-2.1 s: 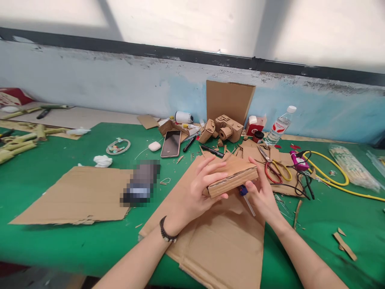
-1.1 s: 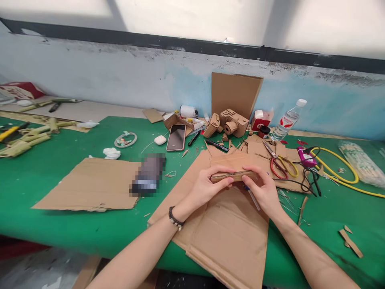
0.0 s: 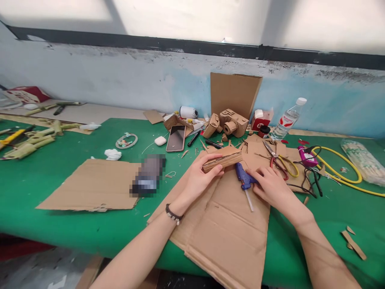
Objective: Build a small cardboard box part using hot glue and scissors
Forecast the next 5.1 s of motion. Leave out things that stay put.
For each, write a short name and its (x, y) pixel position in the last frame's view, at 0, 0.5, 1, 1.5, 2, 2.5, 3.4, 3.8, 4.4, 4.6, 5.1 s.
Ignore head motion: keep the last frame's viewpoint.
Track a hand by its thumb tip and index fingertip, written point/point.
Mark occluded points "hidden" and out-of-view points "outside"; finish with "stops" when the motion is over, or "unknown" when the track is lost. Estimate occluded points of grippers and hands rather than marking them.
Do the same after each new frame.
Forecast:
blue hot glue gun: (244, 176) (264, 168) (251, 175) (251, 175) (252, 174) (254, 173) (258, 171) (262, 169) (260, 170) (260, 170) (281, 160)
right hand: (257, 183)/(248, 171) (255, 171)/(256, 169) (242, 177)/(247, 186) (242, 176)/(248, 187) (241, 175)/(252, 190) (242, 174)/(255, 190) (247, 170)/(257, 188) (251, 169)/(260, 187) (249, 170)/(258, 184) (249, 169)/(257, 184) (271, 159)/(265, 164)

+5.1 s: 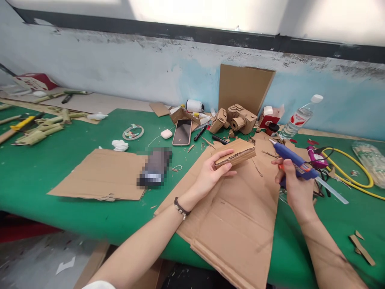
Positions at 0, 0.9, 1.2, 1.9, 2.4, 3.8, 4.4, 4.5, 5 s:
folded cardboard box sleeve: (235, 153) (243, 163) (241, 162) (229, 160) (231, 159) (239, 168) (242, 173) (242, 174) (245, 176)
blue hot glue gun: (294, 160) (277, 162) (273, 167) (264, 179) (263, 178) (269, 165) stops
left hand: (234, 164)/(234, 152) (234, 172)/(226, 148) (232, 165)/(226, 156) (217, 150)/(216, 151) (222, 154)/(218, 149) (226, 162)/(230, 155) (227, 167)/(231, 164) (227, 167)/(232, 165) (227, 167)/(235, 167)
right hand: (282, 159)/(274, 163) (269, 164)/(267, 165) unknown

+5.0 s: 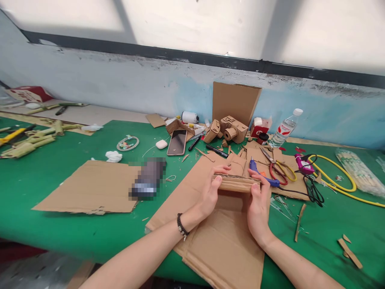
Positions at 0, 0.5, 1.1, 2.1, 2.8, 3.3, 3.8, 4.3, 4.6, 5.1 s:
right hand: (256, 183)/(252, 178) (255, 184)/(252, 178) (255, 183)/(251, 177) (254, 184)/(250, 179) (254, 185)/(250, 178) (253, 183)/(250, 177) (250, 188)/(247, 179) (251, 184)/(248, 177) (245, 181)/(244, 172) (233, 186)/(234, 173)

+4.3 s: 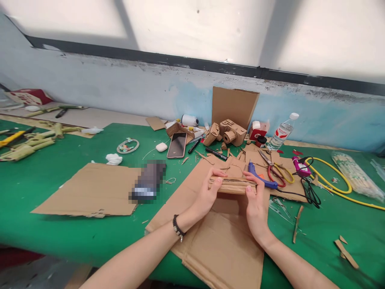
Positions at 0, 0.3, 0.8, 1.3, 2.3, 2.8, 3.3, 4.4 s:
folded cardboard box sleeve: (233, 186) (231, 184) (231, 182) (232, 178) (230, 185) stops
left hand: (222, 175)/(223, 178) (222, 173)/(224, 175) (223, 173)/(224, 175) (222, 172)/(220, 168) (231, 184)/(232, 184) (232, 183)/(232, 185) (232, 183)/(230, 187) (230, 182)/(231, 177)
right hand: (249, 186)/(246, 179) (243, 183)/(243, 174) (232, 188)/(233, 175) (235, 186)/(239, 173) (228, 191)/(231, 179) (229, 190)/(230, 180) (229, 189)/(229, 181) (228, 193)/(233, 177)

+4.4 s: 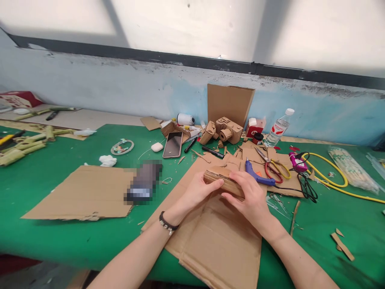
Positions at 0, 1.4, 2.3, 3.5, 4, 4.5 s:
folded cardboard box sleeve: (226, 181) (224, 181) (224, 182) (225, 183) (225, 180) (232, 174)
left hand: (225, 180)/(228, 175) (226, 181)/(226, 182) (228, 182)/(228, 181) (230, 184)/(228, 184) (228, 182)/(229, 182) (217, 168)/(222, 174)
right hand: (224, 191)/(228, 175) (228, 189)/(225, 181) (229, 188)/(225, 179) (228, 188)/(222, 181) (227, 187)/(222, 178) (237, 184)/(241, 169)

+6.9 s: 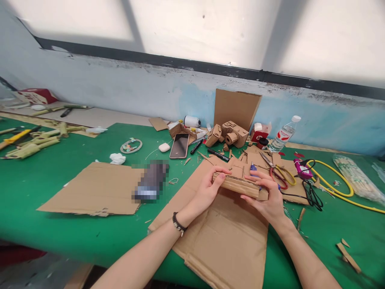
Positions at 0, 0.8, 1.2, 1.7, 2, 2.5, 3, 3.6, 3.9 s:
folded cardboard box sleeve: (238, 185) (235, 186) (234, 184) (233, 181) (232, 180) (237, 183) (240, 193) (236, 192) (238, 184)
left hand: (225, 172)/(229, 175) (223, 171)/(227, 174) (222, 170)/(225, 173) (220, 168)/(224, 172) (218, 167)/(222, 170) (225, 179)/(222, 160) (237, 203)/(234, 165) (237, 194)/(233, 163) (245, 204)/(236, 166)
right hand: (243, 195)/(256, 184) (261, 185)/(251, 187) (274, 175)/(273, 177) (267, 181)/(270, 184) (254, 186)/(252, 179) (260, 183)/(256, 181) (251, 192)/(247, 179) (242, 197)/(243, 174) (254, 191)/(252, 181)

